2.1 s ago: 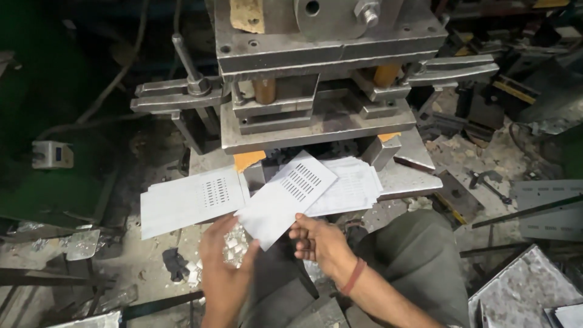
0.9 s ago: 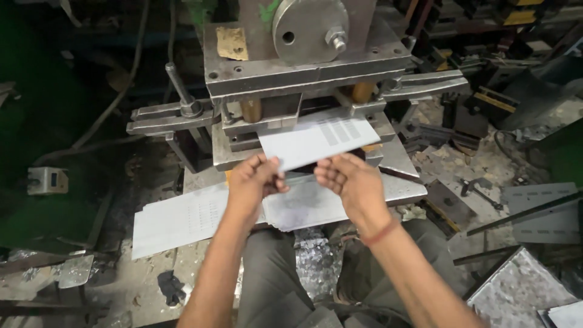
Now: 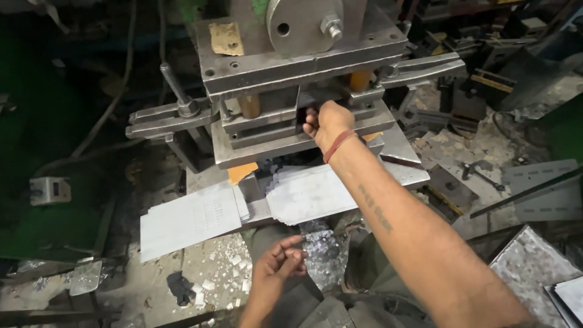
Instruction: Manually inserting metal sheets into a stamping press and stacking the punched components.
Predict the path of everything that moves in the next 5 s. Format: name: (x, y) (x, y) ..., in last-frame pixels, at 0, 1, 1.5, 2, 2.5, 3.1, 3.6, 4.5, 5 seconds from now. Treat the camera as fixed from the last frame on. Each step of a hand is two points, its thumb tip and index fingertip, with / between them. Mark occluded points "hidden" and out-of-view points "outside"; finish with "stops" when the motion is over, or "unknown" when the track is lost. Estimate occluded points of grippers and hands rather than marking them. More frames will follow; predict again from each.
slotted metal sheet: (321, 97) (318, 101) (322, 193) (317, 196) (317, 196) (317, 196) (317, 196) hidden hidden
slotted metal sheet: (190, 220) (189, 219) (179, 226) (314, 156) (323, 95) (320, 97) (319, 103) (321, 159) (323, 195)
slotted metal sheet: hidden hidden (195, 220) (195, 220) (195, 220) (200, 213) (191, 214) (315, 193) (329, 102)
left hand: (298, 255)/(300, 237) (181, 255)/(174, 201) (181, 277)/(157, 221) (297, 227)/(252, 172) (285, 258)/(261, 212) (207, 247)/(187, 194) (176, 259)/(160, 196) (309, 242)/(280, 180) (288, 243)/(263, 196)
right hand: (326, 110)/(315, 107) (324, 112)/(315, 115) (345, 211)/(341, 225) (340, 171)/(331, 179) (325, 109)/(316, 106) (320, 112)/(307, 113) (321, 111)/(309, 106) (326, 221)/(318, 221) (329, 119)/(321, 116)

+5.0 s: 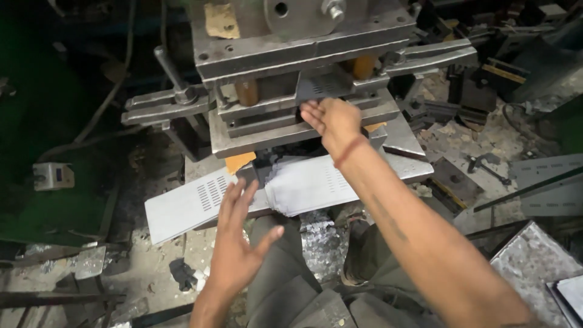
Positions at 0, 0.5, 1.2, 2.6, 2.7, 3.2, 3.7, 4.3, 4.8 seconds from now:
slotted metal sheet: (322, 87) (320, 85) (317, 80) (317, 180) (310, 183) stops
slotted metal sheet: (191, 205) (191, 205) (191, 205) (171, 219) (191, 224) (309, 138) (318, 81) (316, 81) (315, 86)
left hand: (281, 230)/(256, 184) (275, 256)/(255, 211) (274, 262)/(256, 222) (164, 272)/(142, 215) (191, 280)/(163, 220) (283, 222)/(241, 172) (283, 258)/(261, 210) (213, 236)/(193, 192) (182, 239)/(170, 185)
right hand: (324, 105)/(316, 103) (325, 103)/(316, 96) (316, 96)/(304, 93) (343, 197)/(337, 208) (330, 206)/(330, 221) (337, 148)/(325, 150) (323, 99)/(311, 93) (314, 97)/(302, 99) (324, 89)/(308, 95)

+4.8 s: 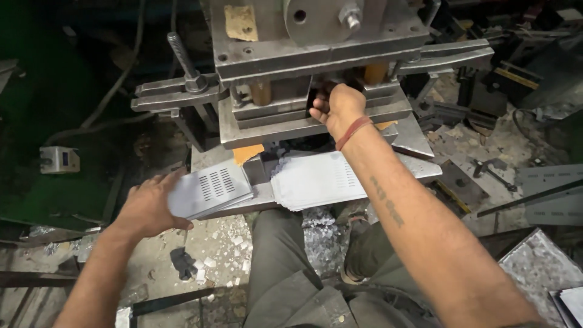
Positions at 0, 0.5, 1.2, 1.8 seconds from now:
slotted metal sheet: (334, 83) (330, 174) (326, 180) (326, 180)
slotted metal sheet: (202, 190) (204, 210) (335, 109) (340, 79)
left hand: (190, 228)/(180, 173) (202, 268)/(167, 211) (290, 218)/(257, 169) (278, 249)/(259, 204)
right hand: (342, 87)/(326, 92) (353, 188)/(345, 196) (353, 119)/(342, 122) (336, 96)/(327, 93)

